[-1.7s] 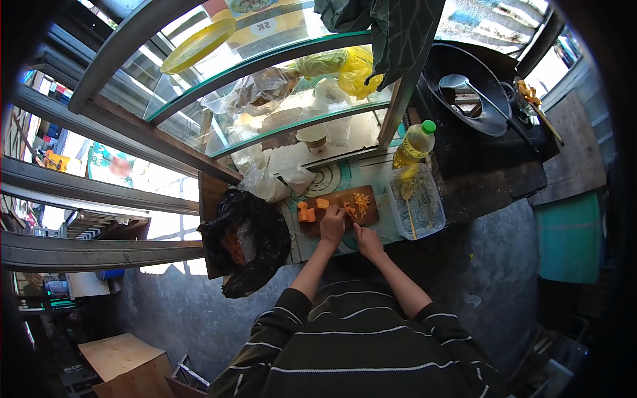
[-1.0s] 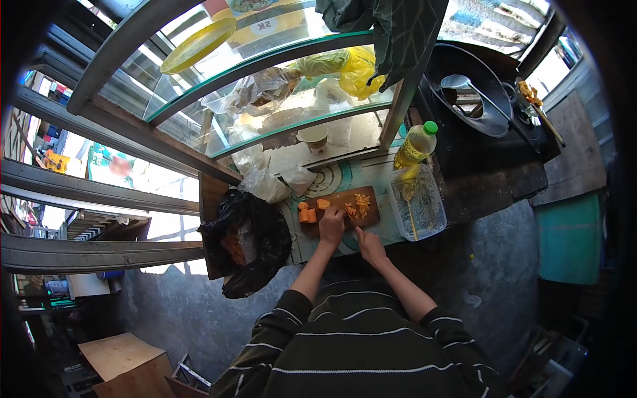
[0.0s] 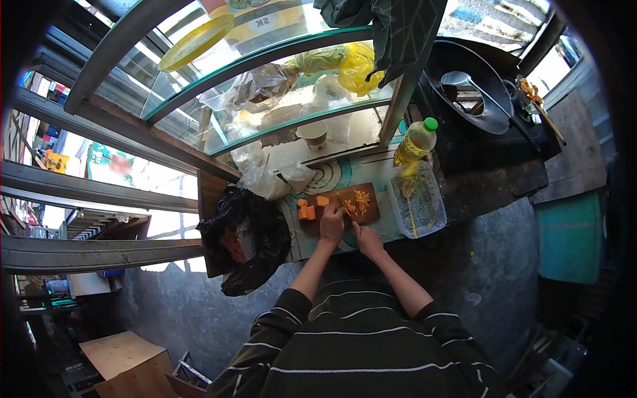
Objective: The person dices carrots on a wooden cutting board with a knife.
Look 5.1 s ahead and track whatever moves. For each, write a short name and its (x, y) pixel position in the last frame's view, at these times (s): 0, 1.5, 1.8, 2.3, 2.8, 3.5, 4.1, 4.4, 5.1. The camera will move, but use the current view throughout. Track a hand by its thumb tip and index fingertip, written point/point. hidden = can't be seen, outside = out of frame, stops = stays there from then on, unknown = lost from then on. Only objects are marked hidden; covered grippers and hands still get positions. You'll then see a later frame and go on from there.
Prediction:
kitchen knife: (350, 217) (360, 225) (352, 224) (350, 217) (353, 221) (352, 215) (352, 215) (354, 220) (354, 220)
right hand: (355, 223)/(359, 235) (368, 236)/(369, 246) (358, 231)/(359, 240) (357, 223)/(359, 234) (360, 228)/(361, 239) (357, 220)/(359, 232) (356, 219)/(360, 233) (360, 228)/(363, 239) (359, 226)/(363, 238)

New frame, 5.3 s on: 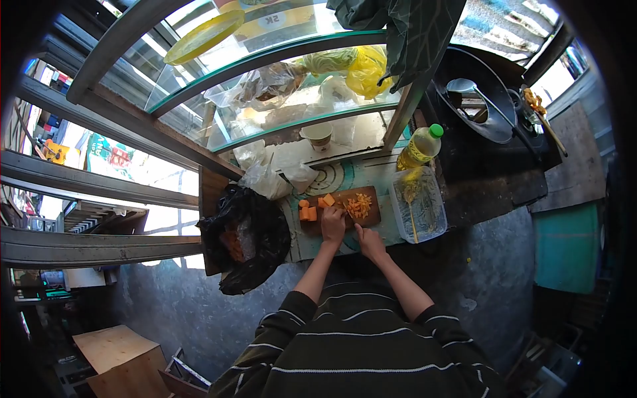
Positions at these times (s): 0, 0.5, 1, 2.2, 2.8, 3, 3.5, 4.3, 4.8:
kitchen knife: (352, 219) (354, 222) (355, 223) (356, 226) (355, 224) (360, 225) (358, 225) (356, 222) (365, 223)
left hand: (344, 214)/(343, 212) (344, 214)/(342, 211) (341, 215)/(340, 212) (345, 215)/(343, 211) (344, 214)/(342, 211) (344, 212)/(341, 208) (345, 212)/(344, 208) (344, 212)/(343, 209) (363, 212)/(354, 198)
right hand: (357, 224)/(362, 238) (360, 228)/(364, 241) (360, 229)/(366, 244) (362, 232)/(363, 246) (361, 231)/(366, 245) (367, 230)/(371, 246) (364, 231)/(368, 246) (361, 228)/(364, 245) (370, 231)/(376, 234)

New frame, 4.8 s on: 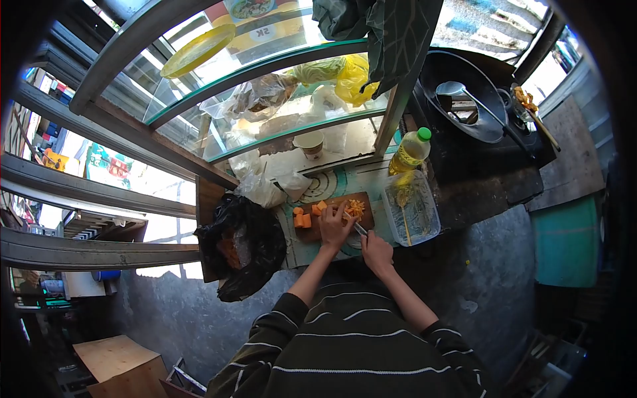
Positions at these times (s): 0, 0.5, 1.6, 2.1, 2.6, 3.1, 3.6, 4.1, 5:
kitchen knife: (358, 228) (363, 238) (341, 227) (352, 234) (349, 234) (344, 229) (345, 229) (357, 235) (353, 234)
carrot chunk: (322, 205) hidden hidden (336, 218) stops
left hand: (356, 217)/(346, 204) (334, 203)/(330, 198) (322, 209)/(321, 204) (337, 224)/(333, 214) (336, 224)/(332, 216) (337, 223)/(333, 217) (337, 220)/(340, 210) (337, 225)/(334, 219) (337, 217)/(333, 215)
right hand: (363, 236)/(370, 239) (367, 245)/(370, 253) (348, 234)/(348, 247) (356, 239)/(356, 250) (354, 239)/(358, 250) (349, 233)/(354, 246) (351, 233)/(357, 246) (362, 241)/(365, 256) (360, 240)/(362, 252)

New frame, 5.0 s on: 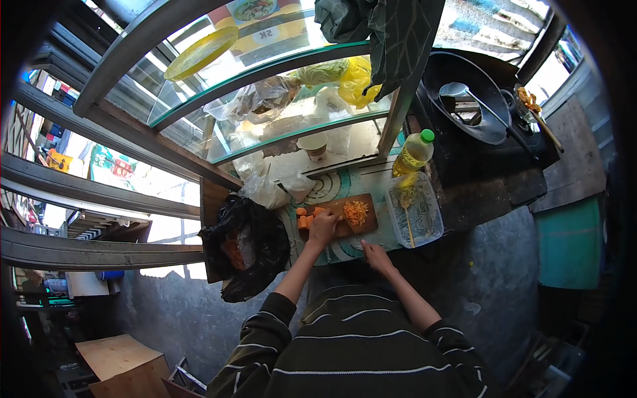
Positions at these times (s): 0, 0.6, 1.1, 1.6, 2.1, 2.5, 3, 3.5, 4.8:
kitchen knife: (356, 236) (352, 233) (354, 233) (354, 232) (350, 227) (351, 232) (351, 232) (350, 231) (349, 224)
right hand: (364, 241)/(366, 254) (359, 239)/(362, 253) (359, 239)/(361, 253) (360, 239)/(364, 250) (357, 231)/(359, 240) (358, 238)/(361, 247) (357, 237)/(360, 247) (357, 237)/(360, 248) (354, 229)/(358, 245)

